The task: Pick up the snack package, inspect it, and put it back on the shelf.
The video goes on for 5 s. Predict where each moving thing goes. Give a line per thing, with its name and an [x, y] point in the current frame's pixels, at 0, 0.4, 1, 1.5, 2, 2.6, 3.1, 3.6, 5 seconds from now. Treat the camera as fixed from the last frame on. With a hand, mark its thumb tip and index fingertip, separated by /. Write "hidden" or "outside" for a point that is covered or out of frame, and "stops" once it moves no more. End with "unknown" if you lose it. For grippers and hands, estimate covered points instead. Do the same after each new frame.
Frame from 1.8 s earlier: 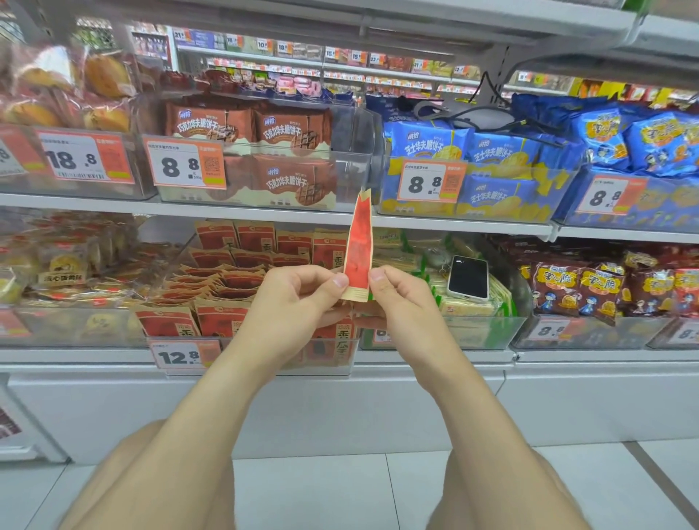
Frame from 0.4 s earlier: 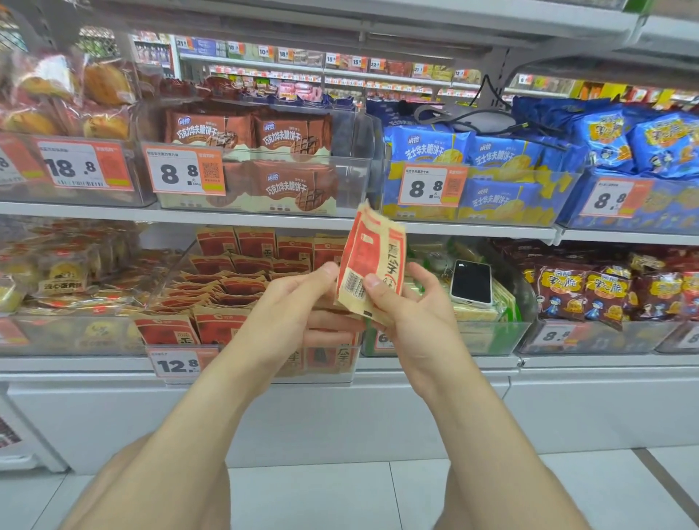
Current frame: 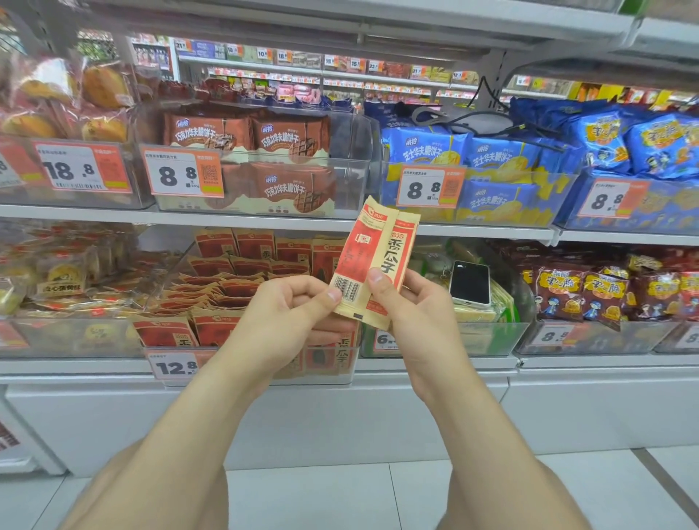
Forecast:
red and tan sunflower seed packet: [375, 262] [367, 263] [359, 256] [362, 272] [345, 252] [318, 310] [350, 344] [350, 330] [373, 333]
left hand: [335, 292]/[345, 304] [327, 285]/[344, 293] [369, 308]/[342, 306] [348, 307]/[352, 319] [353, 288]/[331, 295] [323, 253]/[302, 263] [356, 282]/[351, 293] [356, 284]/[344, 278] [371, 296]/[381, 294]
right hand: [371, 275]/[370, 266] [382, 272]/[364, 269] [366, 282]/[371, 261] [365, 283]/[369, 272] [354, 300]/[350, 303] [335, 354]/[339, 363] [368, 284]/[366, 312] [371, 279]/[356, 290] [405, 271]/[382, 282]

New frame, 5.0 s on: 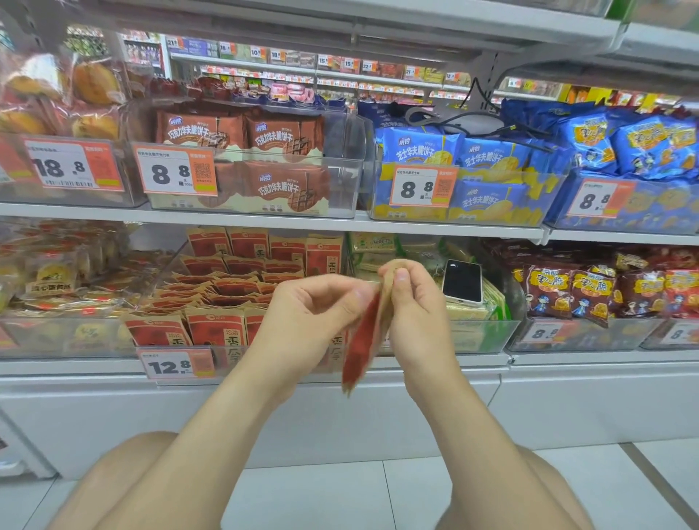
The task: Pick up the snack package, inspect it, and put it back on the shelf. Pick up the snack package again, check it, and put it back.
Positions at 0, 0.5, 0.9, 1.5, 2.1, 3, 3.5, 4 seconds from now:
red and tan sunflower seed packet: [367, 330] [356, 350] [320, 314] [352, 304] [338, 284] [322, 273] [320, 281] [320, 288]
left hand: [364, 293]/[375, 291] [386, 305]/[371, 292] [294, 272]/[317, 282] [331, 278]/[341, 305] [315, 277]/[338, 288] [307, 286]/[310, 294] [305, 300]/[307, 312] [305, 302]/[308, 315]
right hand: [398, 269]/[375, 280] [390, 272]/[366, 295] [348, 296]/[341, 328] [366, 290]/[367, 306] [360, 305]/[358, 299] [338, 267]/[329, 261] [327, 308]/[318, 273] [323, 273]/[315, 263]

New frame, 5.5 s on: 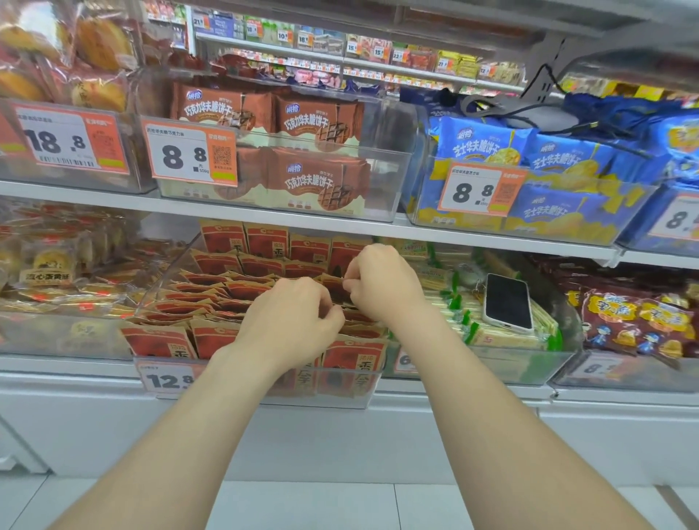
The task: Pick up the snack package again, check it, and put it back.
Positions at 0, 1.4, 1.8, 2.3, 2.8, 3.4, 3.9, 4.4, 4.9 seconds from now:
red and tan sunflower seed packet: [347, 262] [361, 362] [359, 351] [348, 349] [326, 316] [373, 264] [375, 267] [348, 267] [345, 265]
left hand: [337, 303]/[329, 328] [361, 283]/[379, 302] [358, 277]/[377, 304] [343, 282]/[356, 302] [302, 259]/[326, 270] [367, 320]/[376, 332] [366, 318]/[360, 289] [334, 295]/[357, 281] [333, 300]/[351, 284]
right hand: [351, 278]/[349, 280] [384, 293]/[387, 322] [388, 273]/[378, 321] [354, 301]/[358, 315] [327, 382]/[348, 335] [385, 289]/[380, 326] [388, 293]/[379, 328] [384, 310]/[399, 271] [384, 313]/[399, 293]

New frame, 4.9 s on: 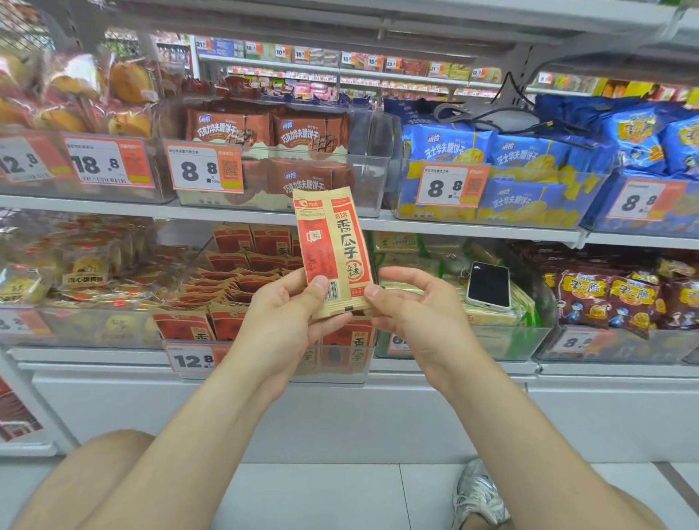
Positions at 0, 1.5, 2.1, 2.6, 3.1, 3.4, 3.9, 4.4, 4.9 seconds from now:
red and tan sunflower seed packet: [333, 251] [367, 330] [371, 337] [333, 302] [350, 275] [348, 274] [363, 276] [363, 271] [345, 258]
left hand: [324, 280]/[339, 267] [371, 296]/[338, 297] [351, 290]/[358, 300] [315, 260]/[311, 272] [376, 319]/[338, 306] [357, 318]/[336, 309] [351, 309]/[356, 314] [352, 306]/[357, 309] [343, 285]/[347, 295]
right hand: [367, 289]/[380, 274] [372, 268]/[365, 302] [388, 259]/[383, 298] [350, 309]/[348, 308] [369, 278]/[366, 275] [358, 288]/[359, 278] [375, 281]/[371, 279] [375, 274]/[374, 270] [370, 286]/[363, 287]

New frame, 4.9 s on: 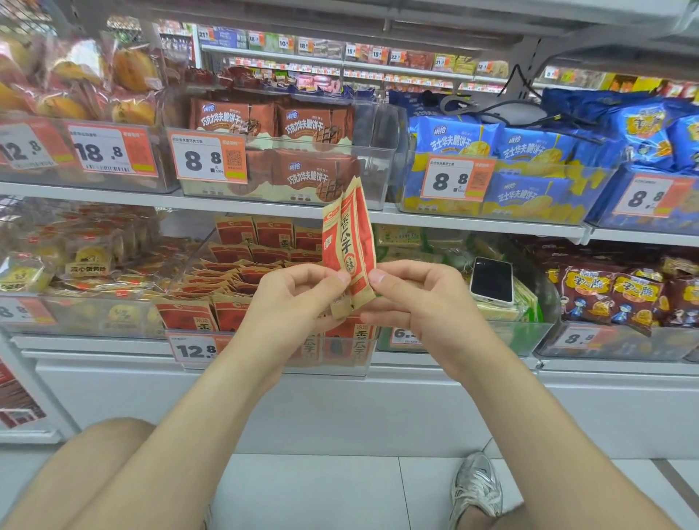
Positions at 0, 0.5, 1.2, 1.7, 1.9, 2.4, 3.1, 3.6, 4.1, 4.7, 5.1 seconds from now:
red and tan sunflower seed packet: [349, 249] [355, 254] [354, 324] [359, 335] [358, 332] [356, 334] [357, 324] [370, 272] [350, 258] [376, 289] [408, 226]
left hand: [347, 276]/[351, 287] [355, 277]/[358, 289] [371, 285]/[359, 282] [365, 271]/[373, 286] [361, 270]/[375, 285] [360, 275]/[379, 281] [340, 263]/[353, 269] [343, 268]/[367, 281] [350, 286]/[356, 270] [328, 325]/[358, 298] [320, 272]/[327, 240]
right hand: [374, 278]/[367, 279] [373, 277]/[365, 295] [373, 285]/[373, 308] [377, 272]/[377, 298] [377, 265]/[375, 292] [368, 267]/[377, 252] [397, 262]/[387, 286] [410, 247]/[392, 271] [381, 279]/[386, 311] [389, 284]/[413, 221] [417, 227]/[420, 211]

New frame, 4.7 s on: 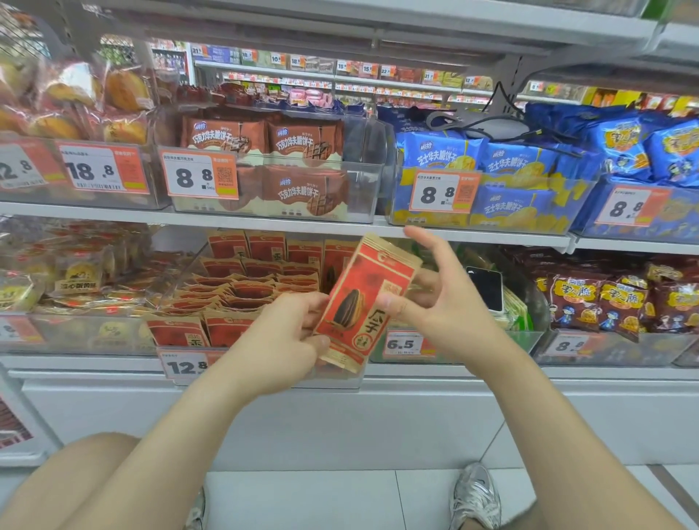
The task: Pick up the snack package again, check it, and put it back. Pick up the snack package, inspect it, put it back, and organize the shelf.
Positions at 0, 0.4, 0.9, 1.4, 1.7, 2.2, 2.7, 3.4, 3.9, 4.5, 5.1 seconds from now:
red and tan sunflower seed packet: [366, 303] [396, 240] [356, 259] [352, 256] [351, 259] [332, 281] hidden hidden hidden hidden hidden
red and tan sunflower seed packet: [339, 260] [339, 260] [339, 260] [339, 260] [339, 260] [339, 260] [330, 252] [341, 260] [343, 250] [366, 271] [374, 289]
left hand: [320, 339]/[349, 311] [311, 286]/[317, 255] [351, 314]/[335, 290] [327, 280]/[326, 269] [321, 280]/[327, 268] [339, 295]/[329, 288] [335, 300]/[323, 268] [329, 301]/[314, 268] [312, 263]/[316, 253] [325, 235]/[335, 237] [359, 227]/[376, 245]
right hand: [379, 298]/[400, 235] [405, 241]/[407, 225] [363, 263]/[363, 260] [371, 264]/[366, 259] [379, 269]/[363, 256] [346, 280]/[331, 271] [341, 270]/[342, 259] [354, 272]/[350, 264] [368, 243]/[362, 238] [398, 224]/[390, 214] [378, 233]/[365, 242]

